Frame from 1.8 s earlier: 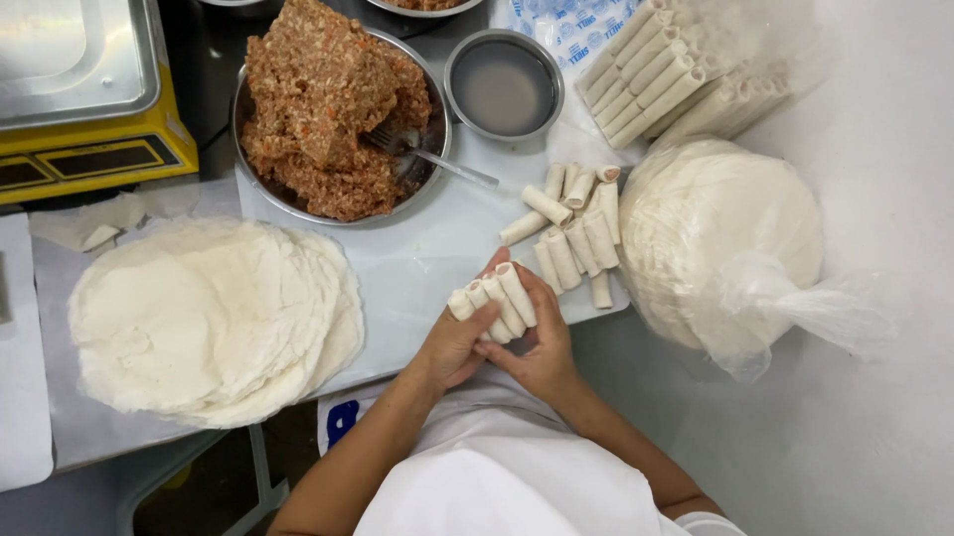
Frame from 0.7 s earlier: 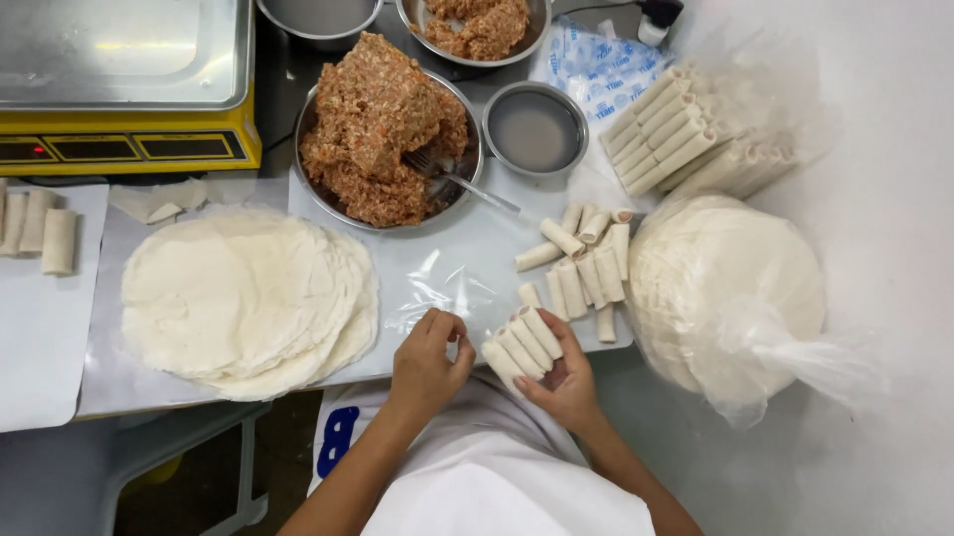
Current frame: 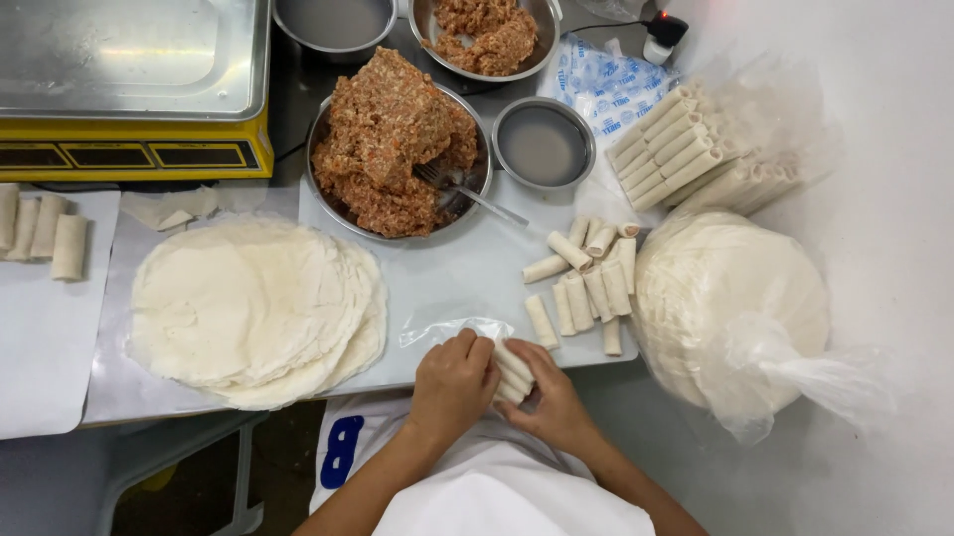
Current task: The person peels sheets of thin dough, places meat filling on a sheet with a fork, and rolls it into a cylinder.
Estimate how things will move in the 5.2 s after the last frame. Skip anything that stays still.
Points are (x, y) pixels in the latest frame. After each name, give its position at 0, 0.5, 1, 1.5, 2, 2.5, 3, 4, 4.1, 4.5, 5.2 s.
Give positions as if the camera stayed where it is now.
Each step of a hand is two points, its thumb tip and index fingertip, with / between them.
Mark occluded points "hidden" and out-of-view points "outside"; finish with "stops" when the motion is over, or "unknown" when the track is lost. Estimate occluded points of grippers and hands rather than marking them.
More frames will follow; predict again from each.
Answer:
clear plastic bag: (455, 328) (464, 284) (470, 283) (504, 333) (522, 340) (527, 328) (478, 339) (479, 327) (487, 329) (456, 313) (456, 313)
bunch of spring rolls: (511, 372) (491, 325) (490, 328) (483, 314) (497, 322) (503, 283) (446, 312) (443, 320) (449, 324) (440, 321) (440, 321)
spring roll: hidden hidden hidden hidden hidden hidden hidden hidden hidden (663, 235) (692, 335)
left hand: (478, 359)/(479, 367) (502, 369)/(510, 370) (438, 339)/(383, 283) (464, 303)/(454, 265) (428, 293)/(429, 301) (524, 386)/(517, 339) (461, 328)/(460, 293) (470, 389)/(453, 312) (468, 357)/(453, 304) (612, 320)/(637, 309) (613, 264)/(612, 257)
right hand: (497, 405)/(504, 346) (488, 358)/(513, 302) (481, 370)/(524, 293) (470, 360)/(517, 276) (489, 370)/(548, 275) (487, 329)/(557, 255) (451, 367)/(470, 282) (587, 317)/(581, 312) (622, 261)/(640, 255) (679, 238)/(710, 225) (723, 334)/(735, 321)

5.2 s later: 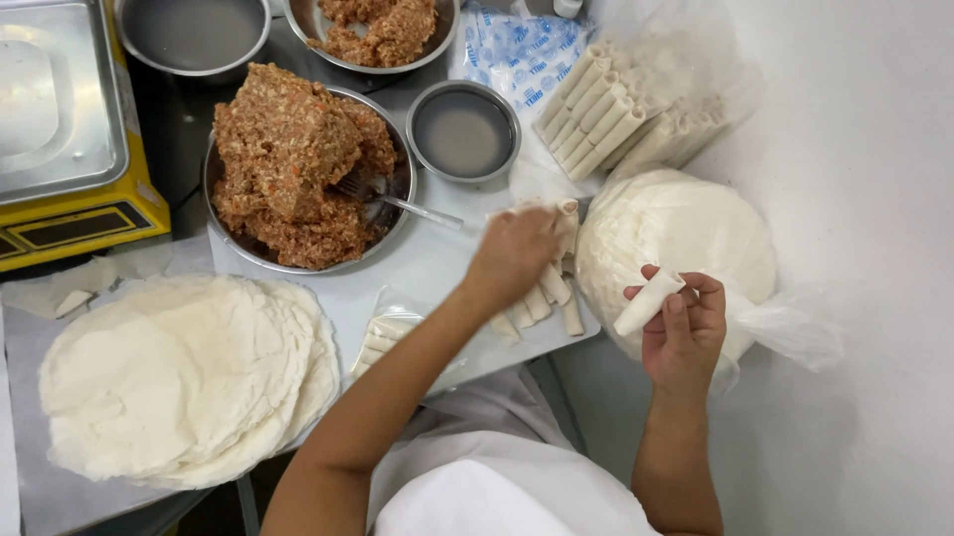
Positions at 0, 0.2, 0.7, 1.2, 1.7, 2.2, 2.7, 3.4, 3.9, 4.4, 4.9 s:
clear plastic bag: (400, 331) (400, 331) (400, 331) (400, 331) (400, 331) (400, 331) (428, 347) (424, 346) (428, 350) (407, 350) (415, 345)
bunch of spring rolls: (382, 342) (382, 342) (382, 342) (382, 342) (382, 342) (382, 342) (382, 342) (382, 342) (394, 361) (383, 363) (383, 363)
spring roll: (647, 302) (637, 306) (584, 279) (575, 287) (513, 292) (510, 353) (561, 377) (490, 349) (440, 329) (426, 318) (406, 310)
spring roll: hidden hidden (509, 227) (514, 251) (492, 294) (505, 372) (554, 391) (485, 363) (434, 343) (419, 335) (400, 325)
left hand: (560, 241)/(557, 235) (555, 289)/(560, 281) (514, 246)/(530, 225) (517, 253)/(526, 226) (496, 280)/(504, 249) (500, 384)/(492, 338) (519, 391)/(517, 368) (488, 372)/(480, 352) (402, 348)/(385, 319) (524, 324)/(512, 302) (517, 335)/(522, 340)
right hand: (676, 297)/(686, 280) (664, 302)/(673, 286) (586, 281)/(604, 269) (588, 280)/(601, 267) (518, 278)/(527, 268) (506, 390)/(509, 328) (554, 402)/(563, 367) (476, 352)/(479, 334) (431, 355)/(444, 321) (452, 356)/(456, 316) (473, 353)/(464, 308)

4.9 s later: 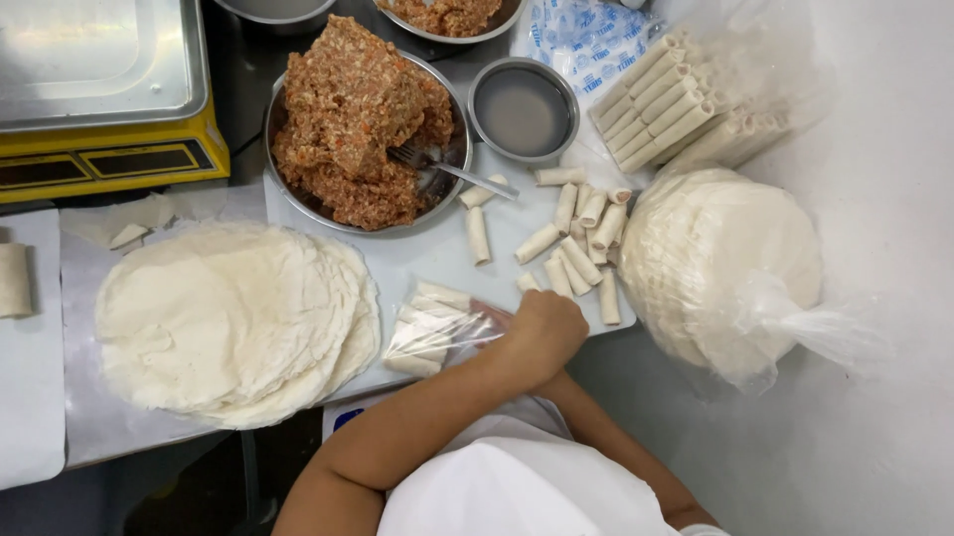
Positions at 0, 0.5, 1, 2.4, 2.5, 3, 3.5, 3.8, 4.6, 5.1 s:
clear plastic bag: (450, 331) (476, 328) (484, 320) (507, 324) stops
bunch of spring rolls: (416, 342) (431, 338) (442, 337) (447, 328) stops
spring roll: (443, 295) (446, 281) (458, 275) (468, 279) stops
spring roll: (437, 310) (442, 297) (458, 294) stops
bunch of spring rolls: hidden hidden hidden hidden (576, 248) (548, 278) (490, 317) (505, 316) (492, 315) (486, 335)
spring roll: hidden hidden hidden (621, 290) (614, 282) (559, 278) (499, 315) (513, 314) (493, 320) (484, 339)
left hand: (550, 331)/(554, 337) (416, 302)/(414, 274) (428, 316)/(443, 288) (583, 268)/(592, 254) (569, 235)/(586, 219) (545, 264)/(553, 241) (517, 299)/(521, 299) (540, 306)/(535, 280) (518, 310)/(520, 279) (516, 329)/(513, 304)
right hand: (505, 344)/(497, 299) (481, 342)/(479, 304) (502, 362)/(491, 336) (630, 301)/(634, 280) (617, 292)/(629, 274) (563, 290)/(571, 266) (578, 307)/(587, 282) (569, 309)/(578, 278) (516, 324)/(512, 294) (599, 297)/(604, 280)

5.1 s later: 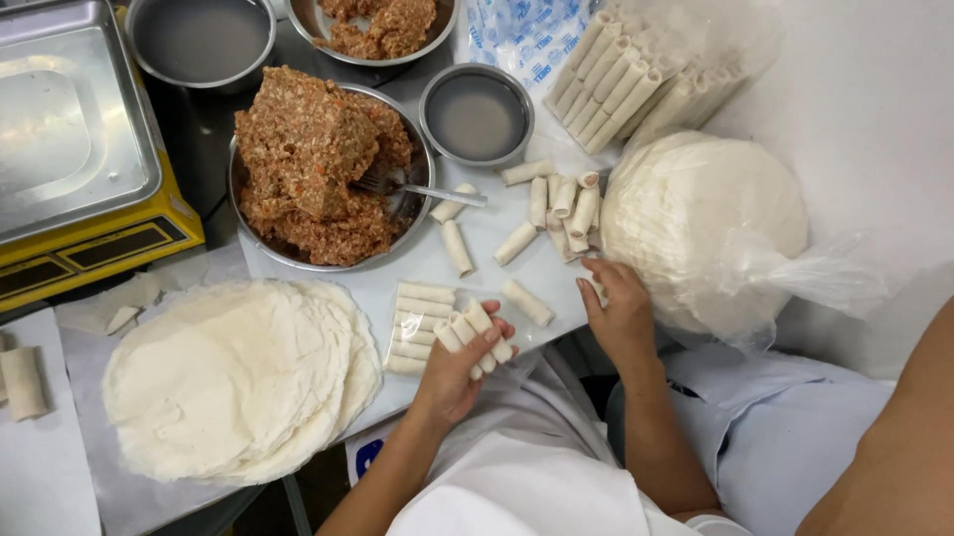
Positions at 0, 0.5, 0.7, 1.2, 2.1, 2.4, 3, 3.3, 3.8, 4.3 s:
clear plastic bag: (440, 328) (440, 328) (440, 328) (440, 328) (440, 328) (440, 328) (468, 326) stops
bunch of spring rolls: (474, 339) (502, 367) (498, 361) (464, 299) (481, 305) (533, 298) (553, 364) (545, 339) (611, 315) (604, 323)
spring roll: (473, 344) (499, 368) (496, 363) (460, 303) (474, 312) hidden hidden hidden hidden hidden
spring roll: (526, 302) (526, 302) (526, 302) (526, 302) (526, 302) (526, 302) (526, 302) (526, 302) (526, 302) (569, 300)
spring roll: hidden hidden hidden (517, 296) (501, 291) (550, 281) (558, 342) (556, 320) (626, 299) (619, 305)
left hand: (501, 328)/(495, 303) (531, 361)/(531, 342) (532, 359)/(529, 327) (495, 291)/(492, 259) (506, 306)/(501, 263) (506, 381)/(464, 278) (434, 366)/(404, 302) (439, 371)/(408, 305) (471, 320)/(461, 278) (560, 313)/(557, 279)
right hand: (581, 280)/(583, 262) (565, 227)/(569, 194) (558, 212)/(554, 190) (528, 280)/(532, 246) (480, 345)/(502, 272) (531, 330)/(552, 262) (557, 387)/(551, 333) (542, 366)/(551, 306) (606, 337)/(625, 286) (602, 346)/(615, 294)

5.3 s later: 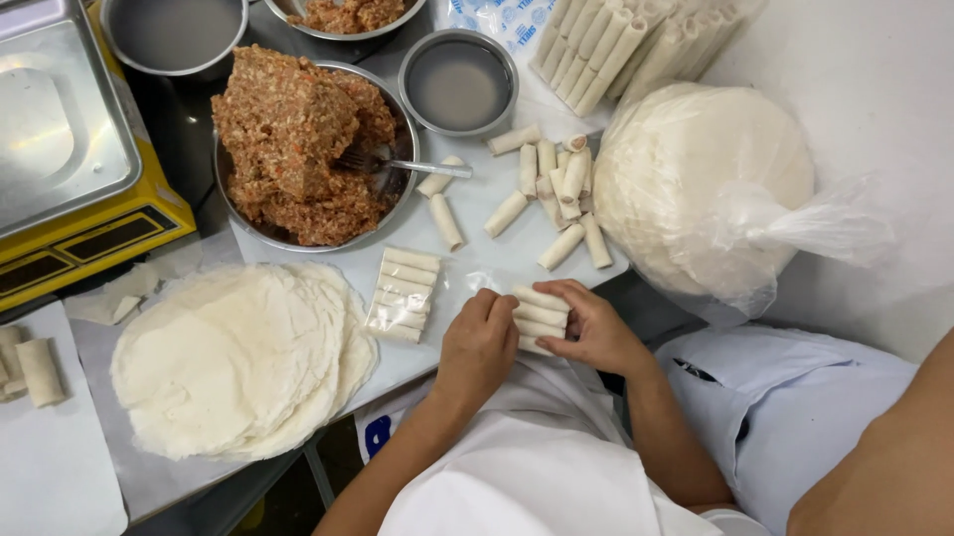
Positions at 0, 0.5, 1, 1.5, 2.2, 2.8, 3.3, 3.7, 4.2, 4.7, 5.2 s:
bunch of spring rolls: (538, 320) (533, 333) (473, 318) (443, 314) (445, 320) (462, 322) stops
spring roll: (541, 299) (538, 315) (479, 296) (459, 296) (463, 304) hidden hidden hidden hidden hidden hidden
spring roll: hidden hidden hidden hidden hidden hidden hidden hidden (561, 183) (499, 279) (511, 231)
left hand: (504, 315)/(512, 307) (517, 320)/(523, 307) (415, 345)/(390, 290) (423, 342)/(388, 289) (433, 349)/(389, 287) (488, 376)/(464, 298) (487, 374)/(459, 295) (509, 366)/(474, 298) (500, 355)/(471, 292) (514, 280)/(510, 253) (524, 241)/(496, 194)
right hand: (539, 346)/(537, 289) (528, 356)/(519, 306) (480, 344)/(480, 285) (459, 351)/(452, 288) (478, 354)/(463, 298) (475, 352)/(461, 294) (591, 277)/(587, 256) (587, 269)/(584, 244) (575, 207)/(563, 192) (549, 191)/(535, 162) (591, 149)/(585, 120)

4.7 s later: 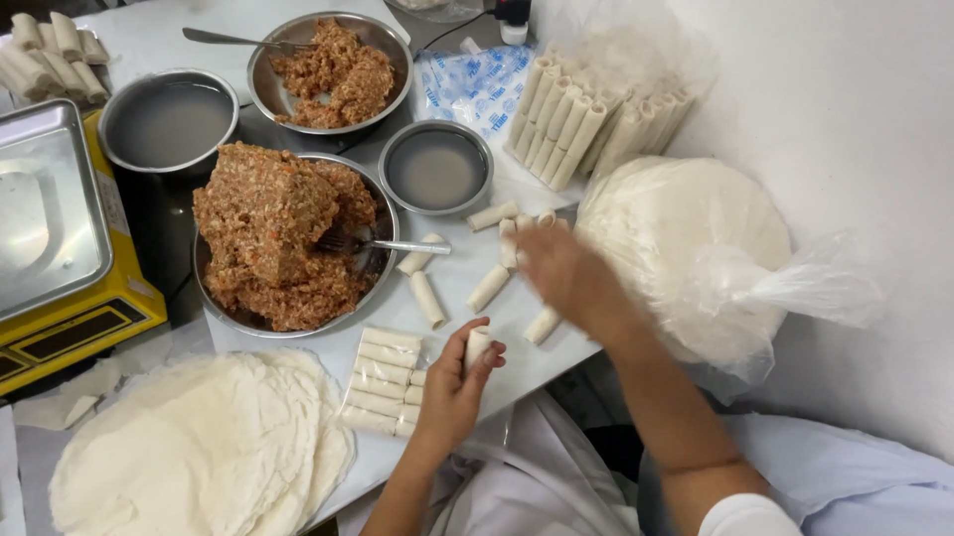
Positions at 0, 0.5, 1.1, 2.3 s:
spring roll: (477, 350) (486, 300) (483, 306) (466, 330)
spring roll: hidden (543, 220) hidden (486, 330)
left hand: (492, 351)/(488, 323) (500, 310)/(469, 265) (482, 296)/(489, 271) (470, 324)/(472, 293)
right hand: (522, 259)/(506, 233) (557, 218)/(548, 192) (552, 224)/(542, 212) (492, 322)/(490, 310)

